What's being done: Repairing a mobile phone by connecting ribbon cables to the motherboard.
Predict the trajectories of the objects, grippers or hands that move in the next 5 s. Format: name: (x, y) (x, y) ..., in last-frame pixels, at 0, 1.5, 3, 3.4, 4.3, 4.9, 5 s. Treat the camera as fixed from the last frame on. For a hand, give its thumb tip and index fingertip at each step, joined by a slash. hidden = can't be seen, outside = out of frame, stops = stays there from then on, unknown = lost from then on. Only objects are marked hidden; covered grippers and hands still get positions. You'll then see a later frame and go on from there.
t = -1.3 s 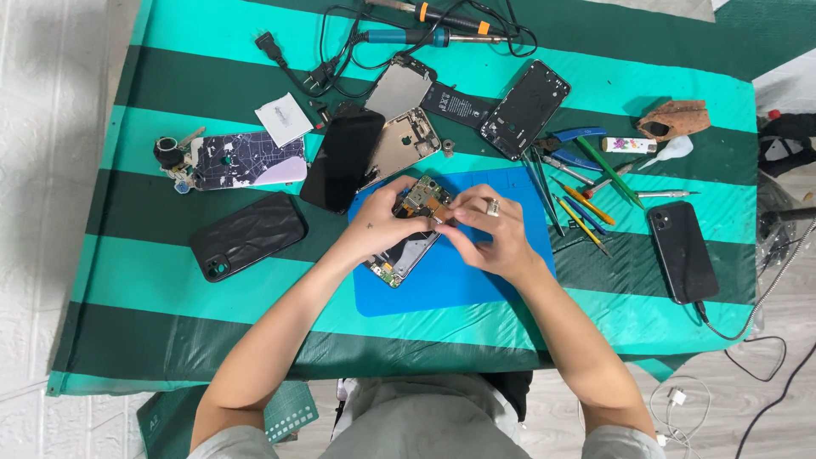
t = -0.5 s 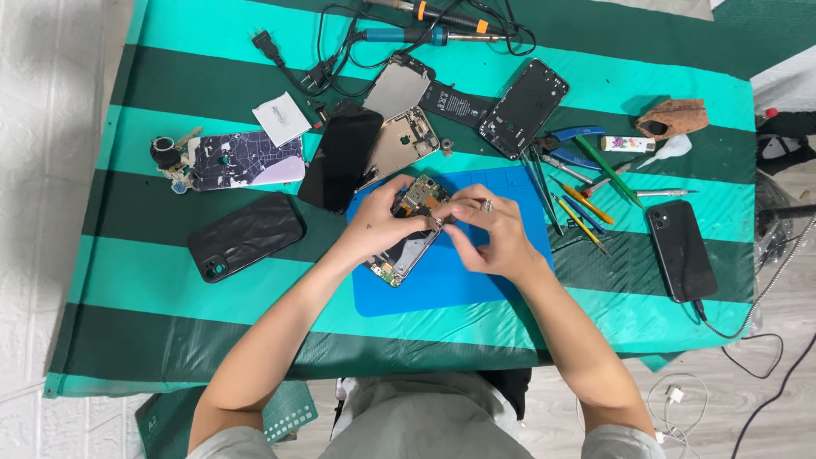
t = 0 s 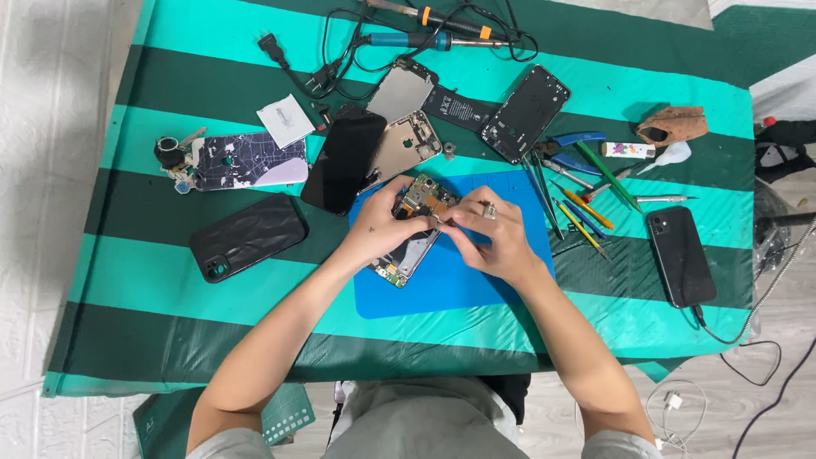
black precision screwdriver: (449, 219) (509, 165) (475, 190) (475, 185) (488, 177) stops
left hand: (439, 219)/(416, 179) (442, 227)/(421, 185) (441, 239)/(428, 181) (440, 238)/(428, 181) (446, 224)/(447, 213) (442, 218)/(446, 217) (442, 218)/(444, 217)
right hand: (441, 223)/(448, 213) (496, 163)/(535, 139) (464, 198)/(494, 166) (466, 190)/(493, 158) (481, 181)/(511, 150) stops

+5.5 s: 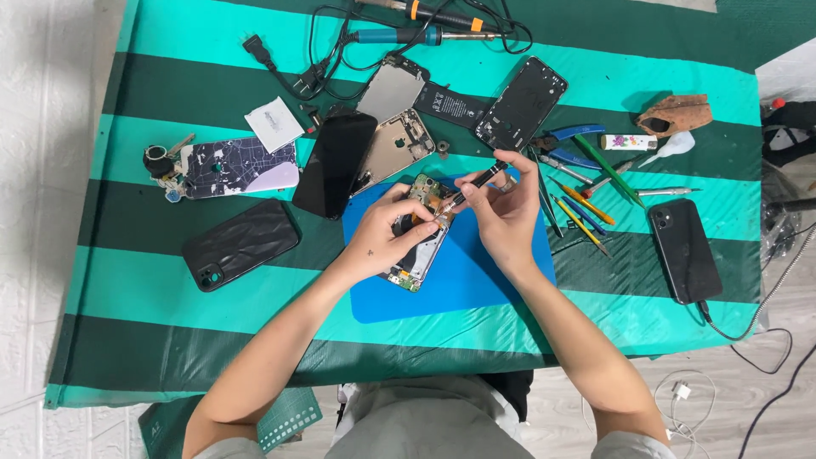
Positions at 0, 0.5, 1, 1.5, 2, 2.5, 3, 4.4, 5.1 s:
black precision screwdriver: (478, 181) (478, 184) (462, 202) (466, 198) (453, 206) (448, 207) (446, 209) (446, 207) hidden
left hand: (434, 224)/(435, 225) (433, 226)/(434, 226) (434, 225)/(435, 227) (437, 235)/(439, 202) (437, 236)/(432, 181) (437, 236)/(430, 179) (436, 237)/(428, 175) stops
right hand: (466, 186)/(497, 152) (466, 189)/(496, 157) (451, 214)/(476, 177) (460, 207)/(491, 170) (452, 215)/(467, 187) (442, 217)/(453, 192) (442, 217)/(450, 194) (443, 208)/(447, 191) (432, 215)/(443, 202)

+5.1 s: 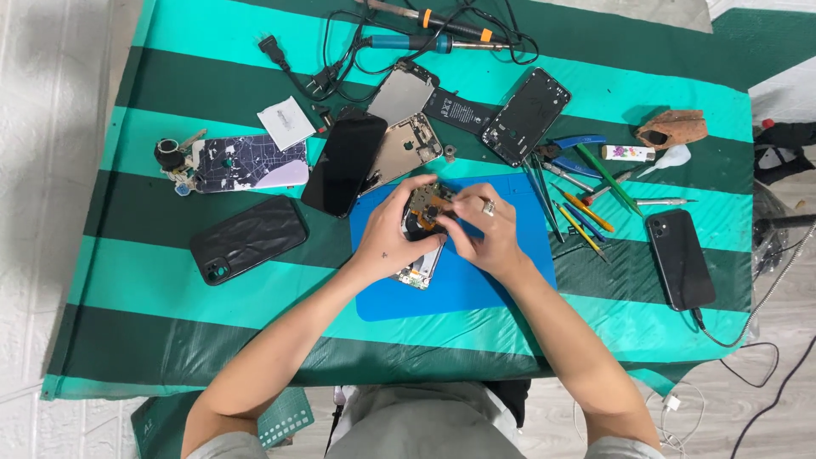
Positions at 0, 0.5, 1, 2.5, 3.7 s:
opened phone with exposed motherboard: (425, 235) (425, 235) (423, 234) (426, 235) (451, 191)
black precision screwdriver: hidden hidden hidden (466, 206) (486, 254)
left hand: (443, 236)/(434, 174) (445, 239)/(437, 177) (443, 238)/(434, 175) (447, 240)/(433, 175) (421, 215)/(402, 155)
right hand: (440, 216)/(453, 203) (455, 209)/(457, 192) (446, 211)/(461, 195) (444, 204)/(471, 182) (472, 195)/(472, 197)

